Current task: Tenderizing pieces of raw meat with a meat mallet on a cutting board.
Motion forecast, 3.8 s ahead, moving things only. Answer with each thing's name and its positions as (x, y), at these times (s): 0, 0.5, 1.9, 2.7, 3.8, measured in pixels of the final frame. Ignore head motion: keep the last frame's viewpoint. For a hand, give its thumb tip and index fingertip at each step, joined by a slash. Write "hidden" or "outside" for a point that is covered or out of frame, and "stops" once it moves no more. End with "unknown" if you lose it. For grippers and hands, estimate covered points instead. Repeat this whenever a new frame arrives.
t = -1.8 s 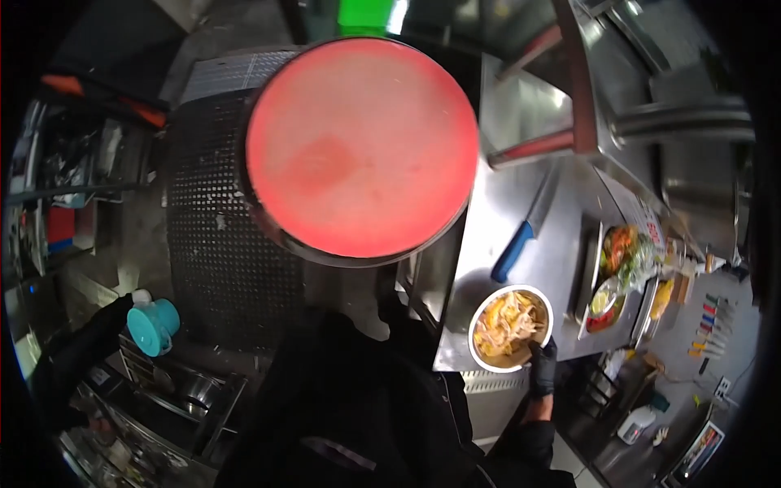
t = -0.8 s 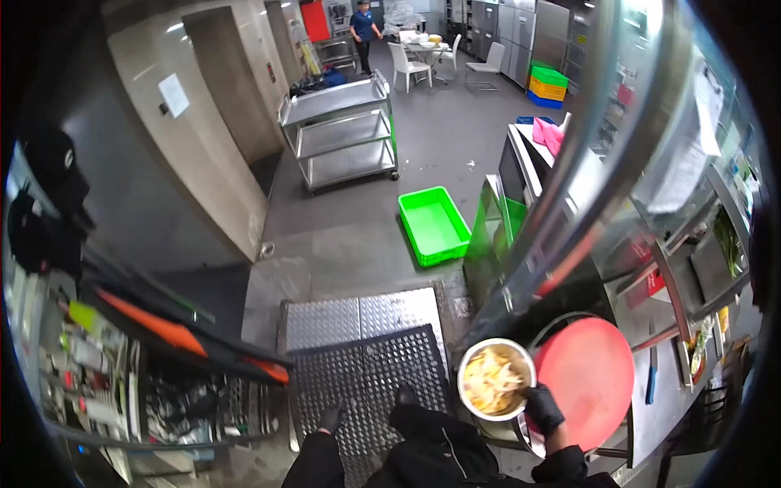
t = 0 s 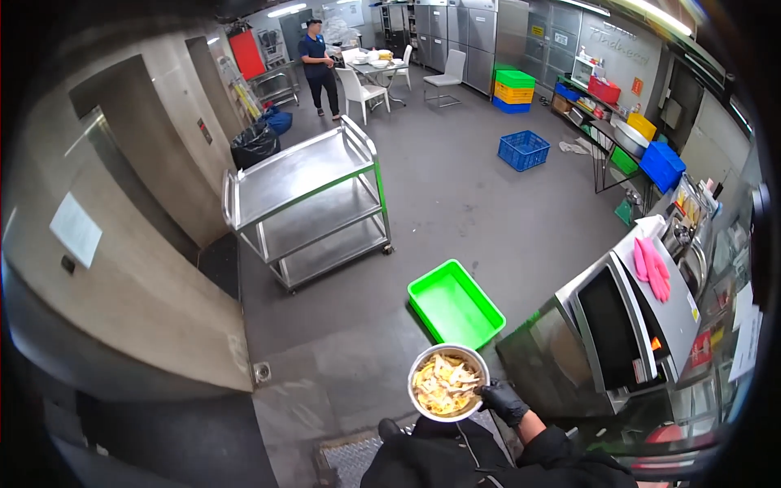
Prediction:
metal bowl of food scraps: (448, 382) (465, 262) (659, 260) hidden hidden
left hand: (321, 430)/(327, 433) (334, 274)/(338, 278) (494, 179)/(493, 181) (500, 98)/(505, 100) (450, 100)/(450, 102)
right hand: (479, 389)/(475, 389) (479, 276)/(480, 276) (645, 262)/(649, 265) (514, 98)/(511, 98) (500, 106)/(500, 109)

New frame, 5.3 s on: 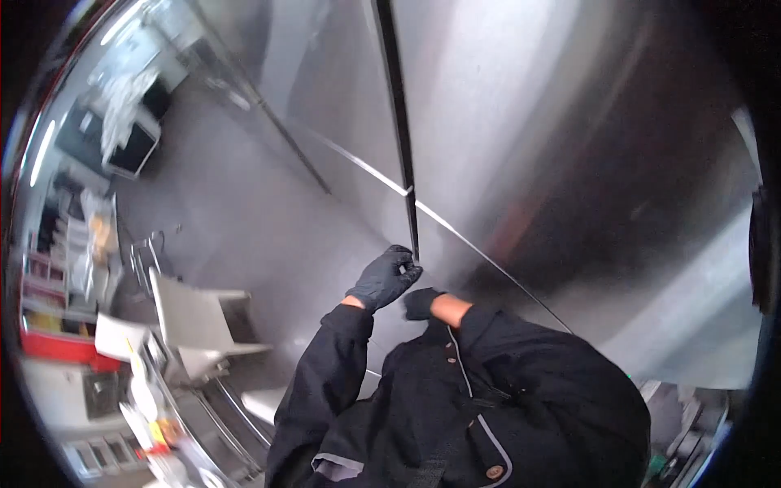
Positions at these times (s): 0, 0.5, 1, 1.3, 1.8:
stainless steel fridge door: (470, 278) (488, 284) (493, 369) (496, 378) (491, 382)
left hand: (430, 271)/(423, 268) (422, 243)/(419, 233) (350, 246)/(358, 239) (350, 270)/(359, 263) (374, 251)/(385, 242)
right hand: (414, 321)/(416, 314) (467, 318)/(464, 320) (484, 443)/(482, 447) (505, 459)/(508, 465) (505, 463)/(510, 471)

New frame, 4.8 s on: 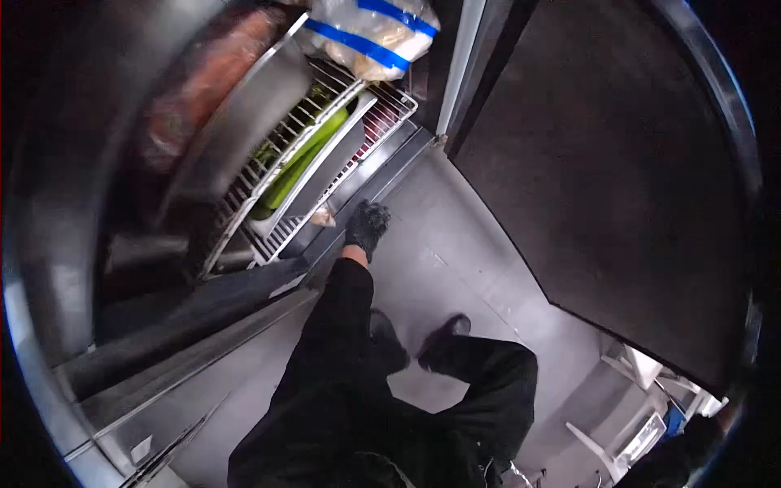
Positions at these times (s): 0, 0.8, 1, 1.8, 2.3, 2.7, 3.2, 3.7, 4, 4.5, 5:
steel tray of raw meat: (381, 122) (404, 175) (406, 198) (407, 207) (410, 207) (409, 207) (406, 212) (405, 212) (405, 212) (417, 211) (402, 212)
plastic-wrapped raw meat piece: hidden (397, 175) (397, 175) (404, 213) (412, 214) (421, 213) (421, 213) (421, 213) (421, 213) (420, 213) (439, 211)
dark red wrapped raw meat piece: hidden (433, 209) (433, 209) (433, 209) (433, 209) (433, 209) (433, 209) (430, 211) (424, 214) (407, 240) (407, 240)
left hand: (375, 209)/(386, 206) (374, 205)/(383, 198) (399, 247)/(408, 241) (410, 257)/(422, 251) (415, 256)/(427, 251) (415, 257)/(427, 250) (417, 257)/(426, 250) (416, 257)/(427, 253) (415, 258)/(426, 254) (414, 258)/(425, 253) (410, 258)/(419, 256)
right hand: (690, 366)/(696, 351) (485, 254)/(485, 243) (462, 240)/(462, 231) (402, 225)/(408, 202) (403, 227)/(411, 207) (400, 249)/(412, 233) (401, 230)/(409, 228) (453, 203)/(462, 190) (453, 207)/(462, 188) (408, 213)/(418, 202) (449, 197)/(440, 183)

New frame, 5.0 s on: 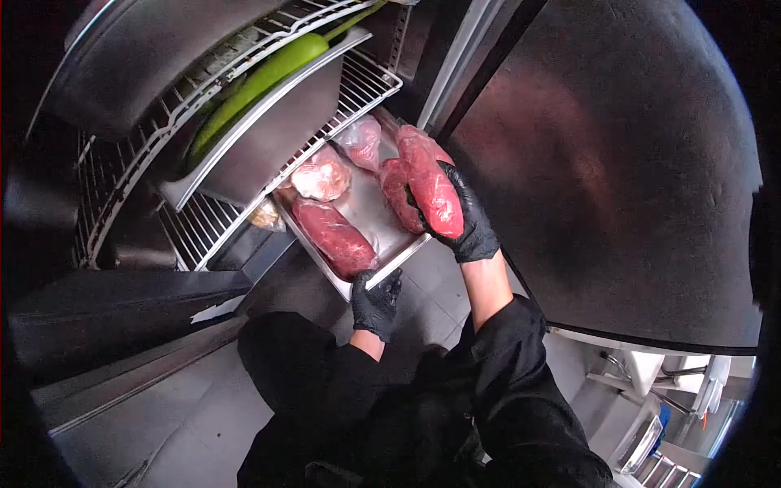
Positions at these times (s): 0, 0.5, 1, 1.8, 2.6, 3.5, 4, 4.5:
stainless steel fridge door: (604, 177) (604, 177) (604, 177) (738, 197) hidden hidden hidden hidden
steel tray of raw meat: (358, 205) (367, 198) (367, 101) hidden hidden hidden hidden hidden
plastic-wrapped raw meat piece: (431, 181) (451, 195) (591, 292) hidden hidden hidden hidden (716, 83)
left hand: (365, 272)/(376, 269) (373, 253)/(386, 246) (406, 209)/(423, 202) unknown
right hand: (436, 170)/(419, 156) (460, 192)/(449, 184) (577, 300)/(552, 276) unknown

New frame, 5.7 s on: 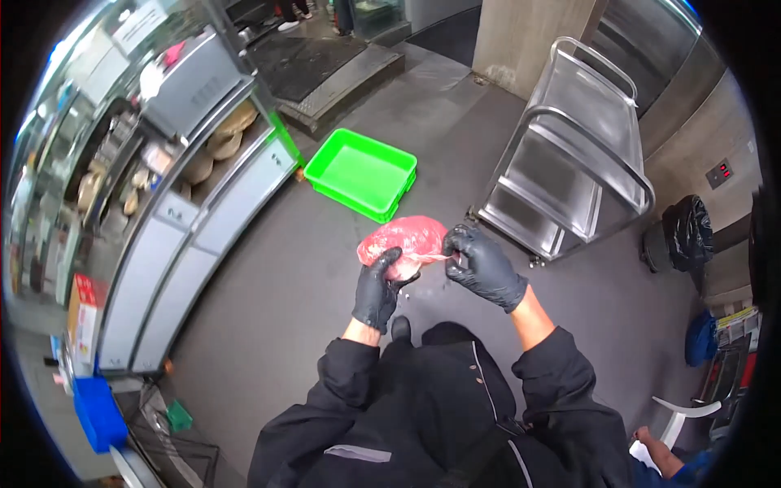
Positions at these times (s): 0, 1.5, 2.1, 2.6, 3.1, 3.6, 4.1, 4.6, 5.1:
plastic-wrapped raw meat piece: (403, 244) outside outside (213, 10) (195, 34) (190, 44) (196, 46) (187, 32) (184, 32)
left hand: (391, 256)/(395, 246) (318, 4)/(321, 4) outside/(264, 1) (220, 7)/(214, 14) (196, 25)/(195, 32) (192, 43)/(187, 45) (197, 42)/(200, 42) (190, 32)/(189, 36) (182, 32)/(180, 37)
right hand: (451, 265)/(451, 252) outside outside (204, 11)/(204, 13) (198, 35)/(198, 36) (188, 47)/(188, 50) (193, 48)/(193, 54) (184, 31)/(180, 36) (181, 35)/(179, 38)

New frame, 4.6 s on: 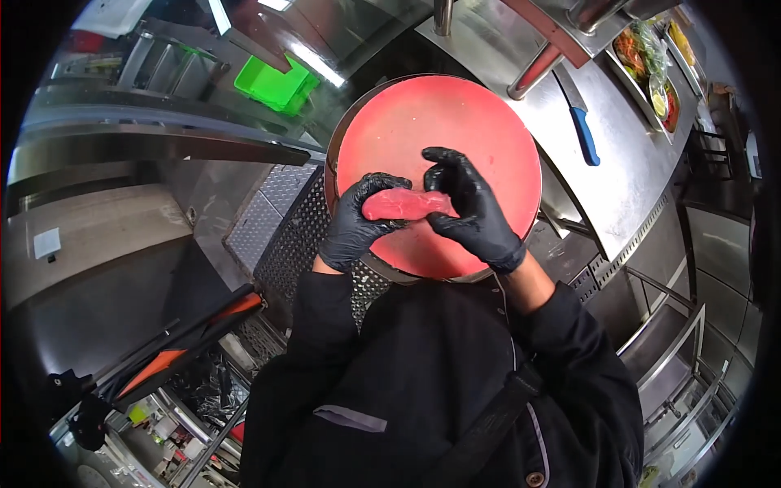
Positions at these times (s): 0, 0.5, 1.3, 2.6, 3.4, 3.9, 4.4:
blue-handled knife: (577, 110) (577, 110) (598, 151) (465, 186) (454, 171) (448, 162) (497, 264)
plastic-wrapped raw meat piece: (406, 205) (414, 190) (433, 159) (428, 164) (428, 163) (428, 166) (436, 173)
left hand: (410, 226)/(400, 185) (425, 195)/(429, 155) (420, 183)/(415, 177) (443, 179)/(444, 161) (442, 178)/(442, 158) (443, 178)/(442, 159) (440, 190)/(436, 154)
right hand: (430, 221)/(427, 156) (453, 211)/(456, 184) (594, 168)/(601, 153) (486, 242)/(477, 197) (476, 223)/(465, 183) (471, 214)/(463, 172) (512, 322)/(515, 282)

